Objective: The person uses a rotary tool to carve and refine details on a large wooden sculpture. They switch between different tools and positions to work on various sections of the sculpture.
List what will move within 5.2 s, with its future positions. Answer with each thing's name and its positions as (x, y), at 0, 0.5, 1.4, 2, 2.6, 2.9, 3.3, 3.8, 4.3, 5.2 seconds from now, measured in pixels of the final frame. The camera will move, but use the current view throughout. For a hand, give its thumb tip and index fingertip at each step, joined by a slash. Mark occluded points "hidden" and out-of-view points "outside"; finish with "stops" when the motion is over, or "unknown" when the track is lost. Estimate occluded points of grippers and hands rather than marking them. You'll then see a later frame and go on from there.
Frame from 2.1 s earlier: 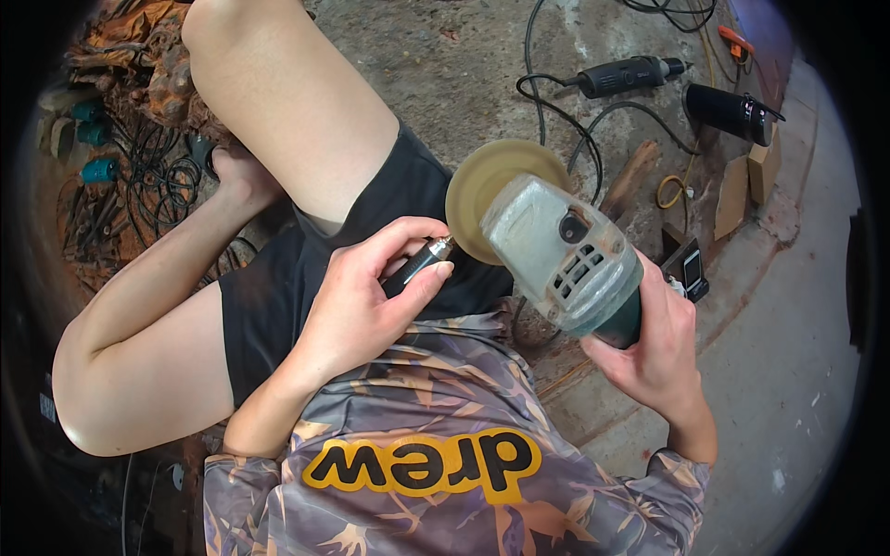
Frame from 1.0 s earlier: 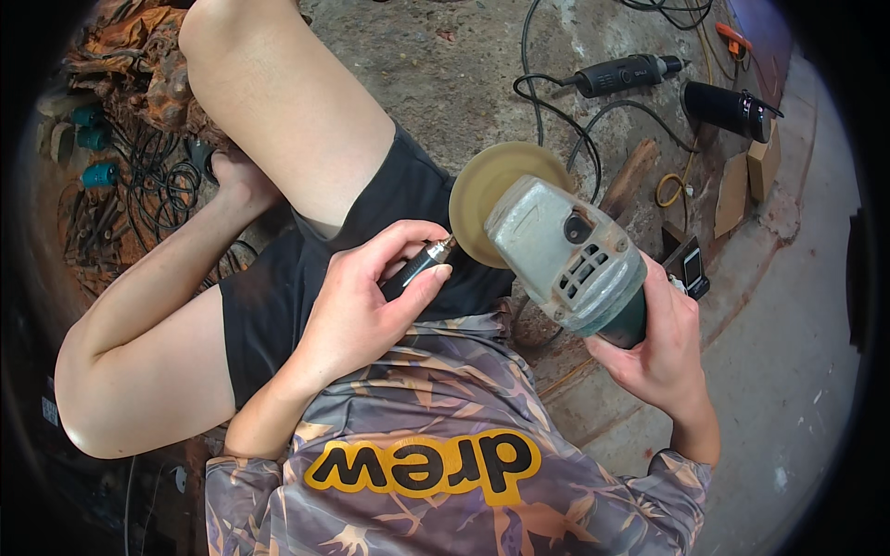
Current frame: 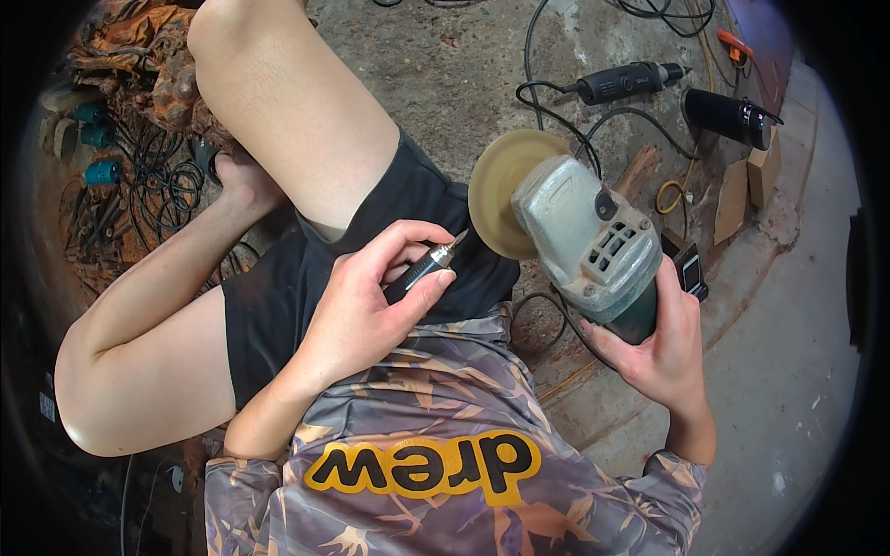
teal angle grinder with yellow disc: (594, 247) (572, 272) (569, 272) (571, 276) (572, 274) (587, 250) (570, 276) (578, 269) (601, 242) (602, 234)

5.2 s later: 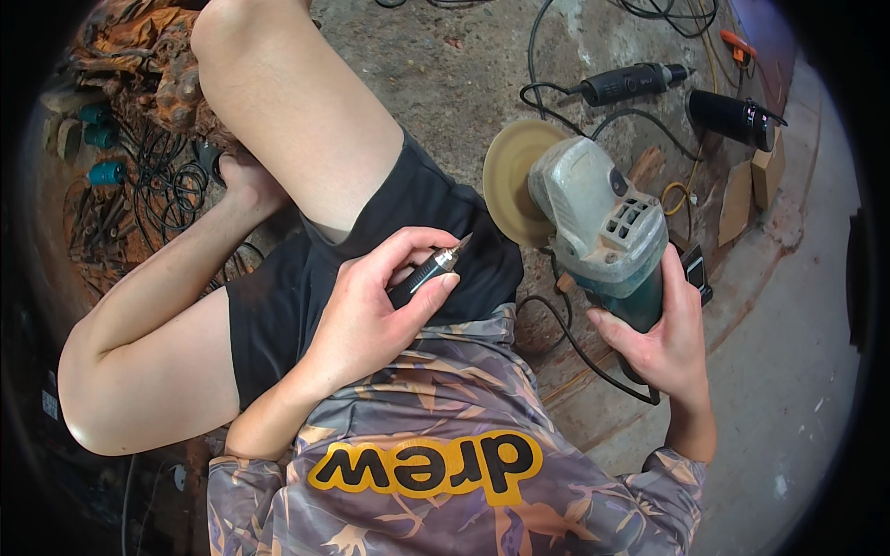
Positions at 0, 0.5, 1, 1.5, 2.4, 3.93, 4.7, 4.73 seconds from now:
teal angle grinder with yellow disc: (605, 236) (602, 241) (587, 263) (571, 275) (576, 271) (599, 254) (581, 285) (577, 288)
right hand: (593, 313)/(628, 238) (595, 316)/(629, 240) (597, 336)/(628, 252) (598, 341)/(624, 254) (600, 339)/(623, 253) (600, 334)/(629, 249) (593, 349)/(630, 266) (593, 349)/(629, 267)

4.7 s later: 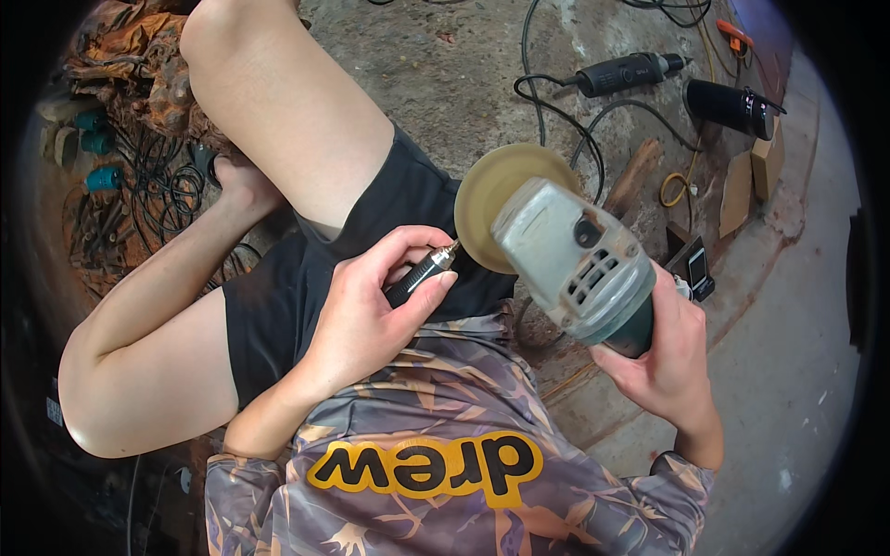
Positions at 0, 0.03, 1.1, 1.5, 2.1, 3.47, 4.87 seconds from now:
teal angle grinder with yellow disc: (580, 270) (576, 273) (559, 233) (565, 256) (577, 240) (608, 252) hidden
black pen-style rotary carving tool: (413, 279) (413, 279) (394, 245) (389, 239) (389, 234) (42, 375) (54, 169)
left hand: (446, 278)/(445, 247) (446, 278)/(445, 247) (412, 248)/(415, 219) (404, 244)/(407, 214) (402, 241)/(406, 214) unknown
right hand: (595, 336)/(630, 250) (594, 336)/(628, 251) (555, 284)/(548, 199) (546, 277)/(546, 235) (574, 254)/(562, 228) (602, 236)/(613, 233) outside

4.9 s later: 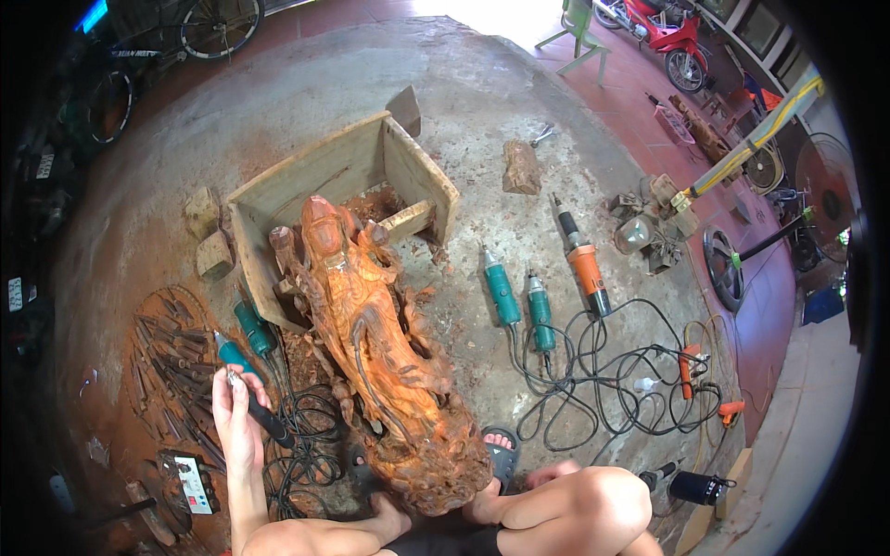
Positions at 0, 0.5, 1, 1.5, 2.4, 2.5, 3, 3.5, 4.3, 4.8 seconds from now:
black pen-style rotary carving tool: (263, 414) (365, 443) (493, 407) (463, 420) (474, 420) (476, 419) (482, 417) (481, 418) (483, 413) (480, 410)
left hand: (238, 382)/(240, 370) (308, 374)/(330, 364) (364, 482)/(366, 481) (355, 479)/(357, 478) (334, 485)/(337, 484) (338, 483)/(341, 483) (320, 487)/(324, 486) stops
right hand: (536, 478)/(531, 467) (379, 477)/(366, 462) (489, 416)/(474, 392) (464, 425)/(447, 408) (472, 424)/(454, 407) (473, 425)/(454, 408) (476, 420)/(458, 405) (479, 421)/(460, 404) (485, 414)/(467, 398) (485, 413)/(466, 396)

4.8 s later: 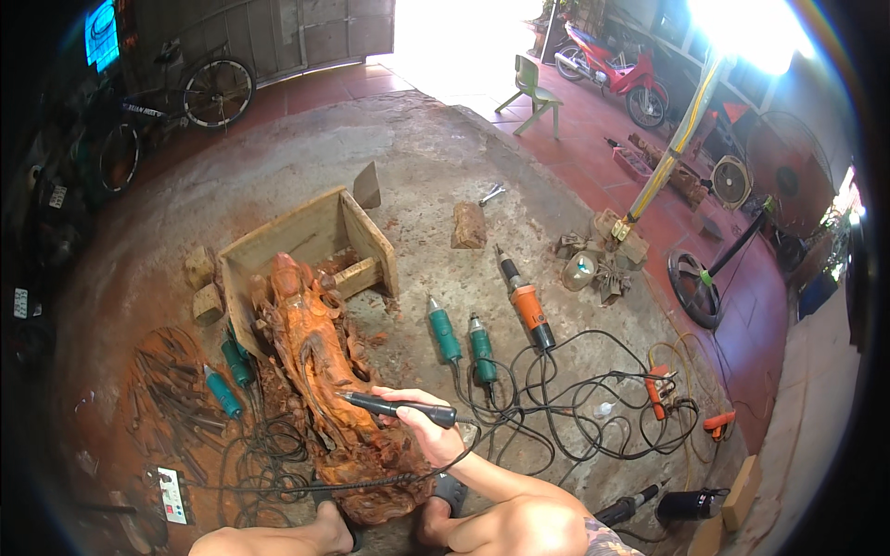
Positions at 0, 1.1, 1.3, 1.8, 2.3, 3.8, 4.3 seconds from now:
left hand: (284, 500)/(289, 502) (257, 496)/(262, 500) (261, 501)/(267, 504) (292, 494)/(298, 496) (288, 494)/(294, 496) (283, 494)/(290, 496) (280, 500)/(287, 503)

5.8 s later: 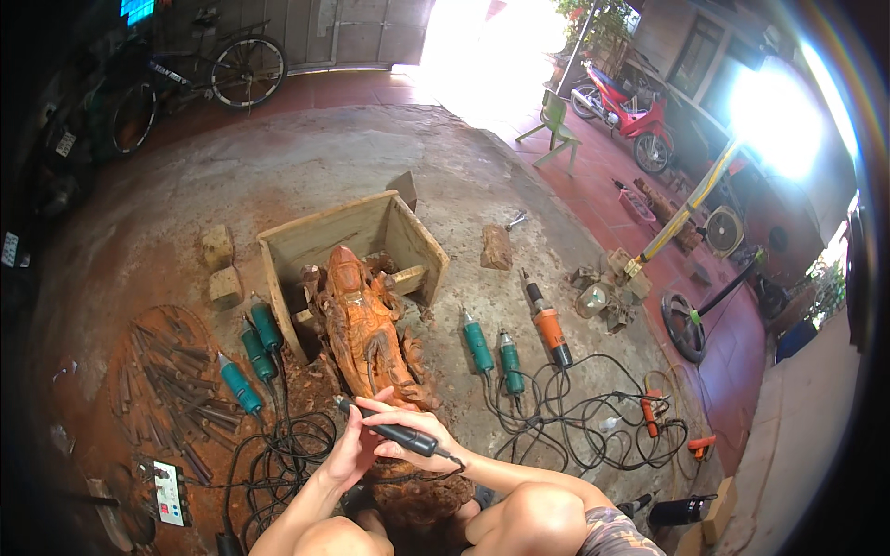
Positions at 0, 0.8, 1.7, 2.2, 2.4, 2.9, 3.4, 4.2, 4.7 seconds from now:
black pen-style rotary carving tool: (389, 428) (377, 445) (452, 379) (473, 374) (443, 388) (471, 415) (456, 410) (442, 406) (442, 404)
left hand: (351, 405)/(389, 394) (352, 415)/(384, 403) (215, 511)/(210, 511) (222, 504)/(217, 512) (214, 489)/(212, 488) (459, 401)/(490, 400) (440, 405)/(447, 386) (414, 398)/(450, 395) (414, 397)/(451, 394)
right hand: (380, 452)/(365, 420) (401, 441)/(379, 429) (457, 383)/(444, 367) (467, 385)/(459, 370) (445, 399)/(437, 378) (489, 426)/(480, 400) (476, 411)/(455, 400) (450, 402)/(436, 401) (451, 400)/(436, 399)

